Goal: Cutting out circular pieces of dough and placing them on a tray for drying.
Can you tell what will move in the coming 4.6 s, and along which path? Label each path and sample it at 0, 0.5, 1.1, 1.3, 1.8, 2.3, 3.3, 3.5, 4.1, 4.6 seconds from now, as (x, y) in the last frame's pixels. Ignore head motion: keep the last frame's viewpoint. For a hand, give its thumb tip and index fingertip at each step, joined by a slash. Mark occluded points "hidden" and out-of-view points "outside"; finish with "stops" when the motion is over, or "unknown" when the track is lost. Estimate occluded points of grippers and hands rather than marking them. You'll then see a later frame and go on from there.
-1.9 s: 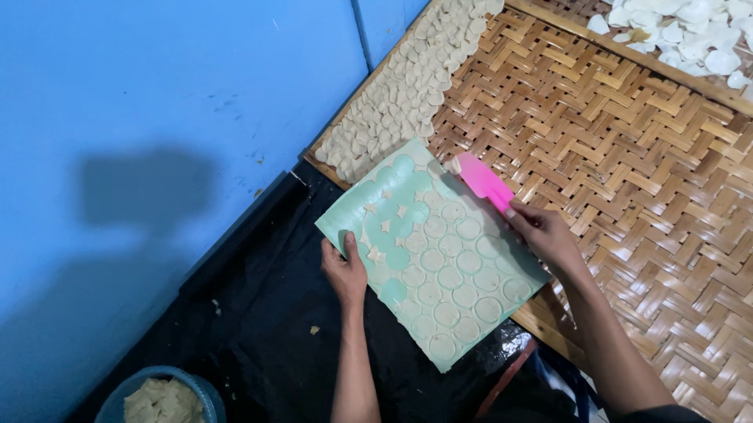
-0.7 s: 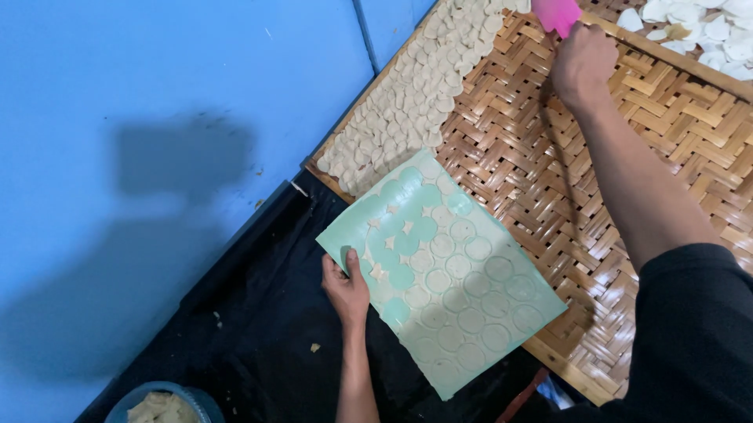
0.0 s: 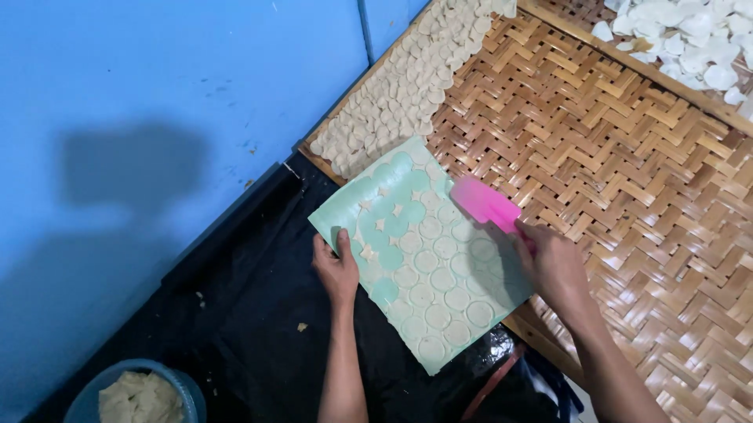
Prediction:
pink spatula: (488, 206) (489, 220) (481, 202) (502, 146) (538, 22) (551, 15) (481, 217) (477, 211) (466, 204) (459, 191)
round dough piece: hidden hidden (447, 187) (472, 126) (515, 0) stops
round dough piece: hidden hidden hidden hidden (430, 222) (430, 222) (430, 222) (430, 222) (430, 222) (426, 177)
right hand: (515, 240)/(516, 224) (517, 253)/(519, 239) (511, 237)/(506, 226) (524, 181)/(523, 176) (544, 52)/(550, 46) (555, 47)/(563, 39) (511, 251)/(513, 235) (498, 241)/(505, 230) (495, 229)/(497, 220) (487, 222)/(484, 214)

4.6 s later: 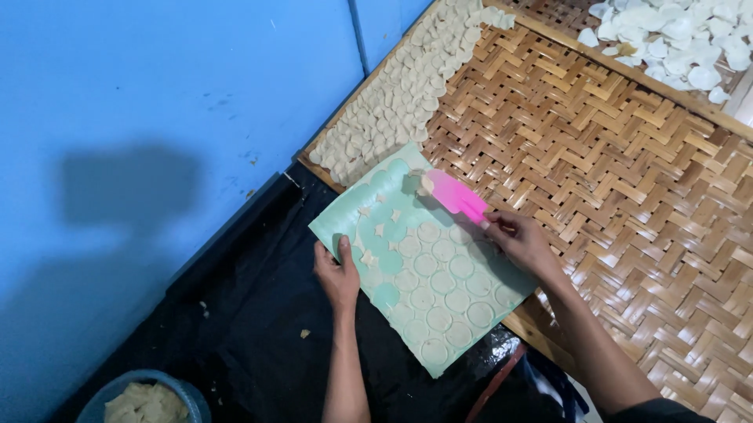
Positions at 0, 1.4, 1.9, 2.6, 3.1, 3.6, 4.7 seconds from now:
pink spatula: (458, 197) (459, 223) (445, 210) (448, 217) (457, 207) (451, 204) (549, 29)
round dough piece: (425, 184) (504, 25) (504, 25) hidden hidden hidden hidden
round dough piece: hidden hidden hidden (416, 206) (424, 195) (419, 191) (526, 10)
right hand: (486, 228)/(483, 220) (496, 247)/(491, 232) (470, 238)/(473, 226) (479, 257)/(472, 240) (486, 237)/(487, 221) (483, 230)/(482, 222) (550, 56)/(558, 55)

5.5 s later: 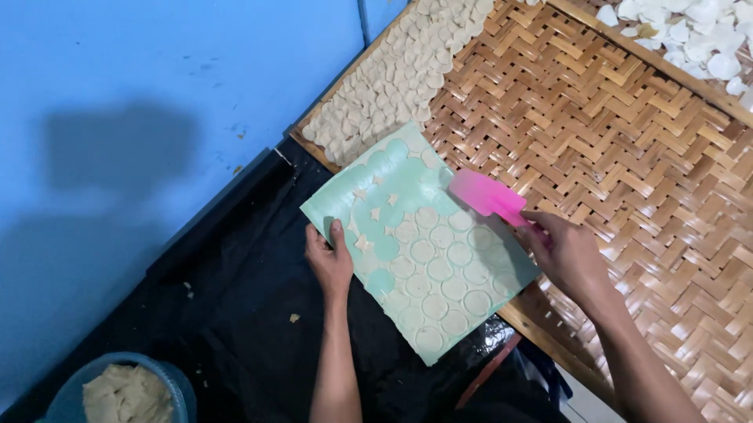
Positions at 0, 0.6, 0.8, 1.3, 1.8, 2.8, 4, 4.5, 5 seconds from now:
pink spatula: (489, 197) (505, 228) (498, 225) (512, 164) (564, 18) (482, 158) (466, 211) (543, 74) (566, 25)
round dough piece: (461, 220) (461, 220) (458, 220) (477, 145) outside (538, 1) (538, 1) (538, 1) hidden
round dough piece: hidden hidden hidden (424, 216) (424, 216) (424, 216) (425, 202) (515, 51) (543, 1)
right hand: (524, 230)/(526, 214) (538, 256)/(539, 240) (539, 259)/(538, 243) (540, 204)/(536, 193) (567, 56)/(575, 50) (514, 188)/(516, 173) (500, 247)/(498, 232) (554, 113)/(560, 104) (568, 60)/(576, 52)

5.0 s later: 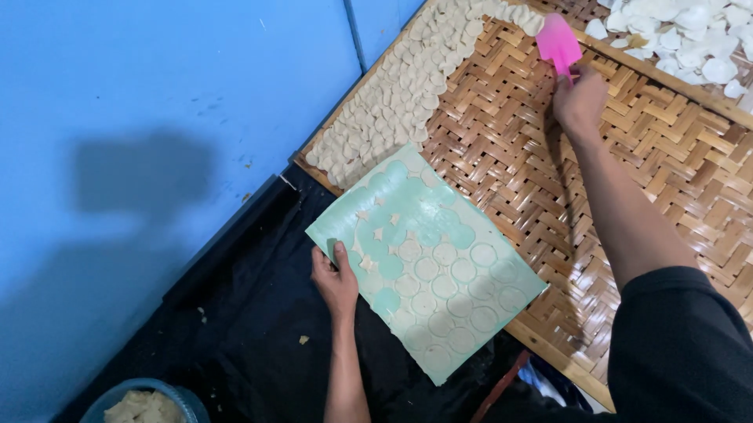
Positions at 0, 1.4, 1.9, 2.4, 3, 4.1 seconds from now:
mint green plastic sheet: (424, 262) (415, 259) (411, 247) (409, 246) (410, 247) (419, 250)
pink spatula: (559, 45) (448, 246) (441, 219) (454, 238) (444, 246) (556, 75)
round dough piece: hidden hidden (419, 258) (419, 258) (419, 258) (530, 55)
right hand: (562, 77)/(570, 70) (487, 274)/(485, 259) (471, 252)/(470, 235) (485, 273)/(493, 259) (475, 275)/(479, 264) (565, 110)/(574, 100)

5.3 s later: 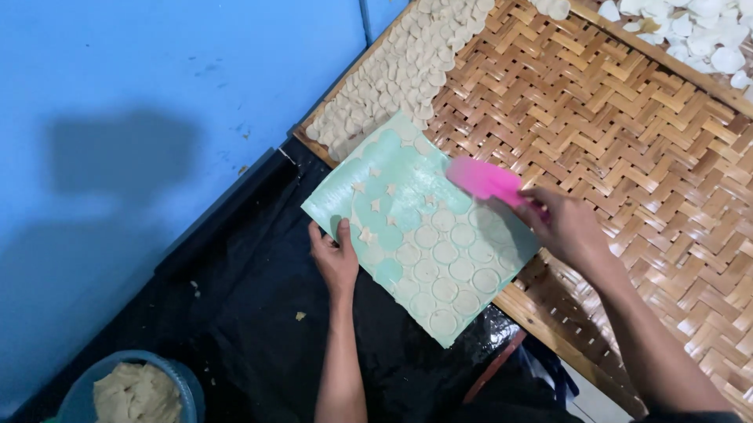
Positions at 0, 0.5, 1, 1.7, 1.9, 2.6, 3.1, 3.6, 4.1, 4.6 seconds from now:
mint green plastic sheet: (420, 227) (420, 230) (420, 228) (419, 232) (419, 231) (422, 229) (423, 230) (423, 229) (424, 228) (439, 250)
pink spatula: (487, 182) (468, 169) (460, 147) (442, 147) (439, 147) (484, 91) outside (531, 4) (490, 88) (521, 201)
round dough piece: hidden (405, 136) (405, 136) (405, 136) (405, 137) (455, 69) outside hidden hidden hidden
left hand: (346, 221)/(326, 213) (346, 221)/(327, 213) (347, 224)/(329, 214) (351, 224)/(327, 213) (350, 225)/(326, 213) (351, 224)/(326, 213) (349, 224)/(329, 215) (348, 225)/(328, 216) (345, 232)/(329, 216) (357, 238)/(376, 248)
right hand: (521, 209)/(525, 194) (491, 194)/(497, 188) (487, 174)/(492, 167) (466, 171)/(469, 161) (464, 171)/(466, 160) (505, 123)/(505, 121) (546, 31)/(552, 25) (546, 28)/(548, 25) (520, 121)/(523, 107) (547, 246)/(548, 229)

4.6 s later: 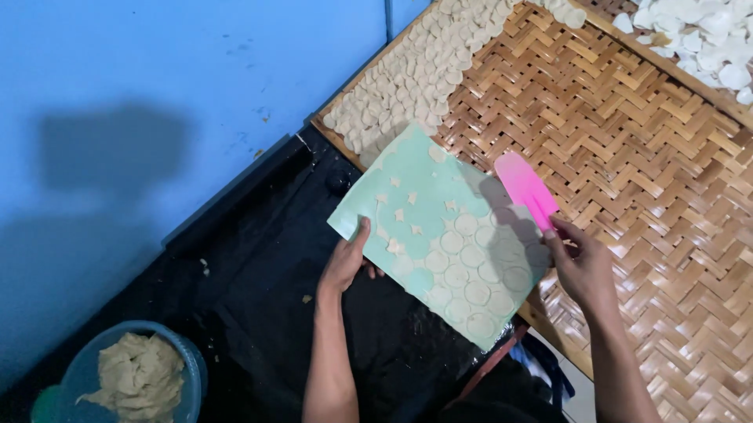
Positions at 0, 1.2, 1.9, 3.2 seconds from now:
mint green plastic sheet: (442, 234) (431, 222) (425, 239) (419, 239)
pink spatula: (527, 190) (483, 276) (464, 261) (437, 271)
left hand: (362, 217)/(380, 229) (374, 301)/(373, 271) (413, 331)/(376, 290) (412, 340)/(388, 302)
right hand: (550, 235)/(551, 219) (466, 310)/(462, 301) (502, 295)/(493, 298) (492, 292)/(468, 265)

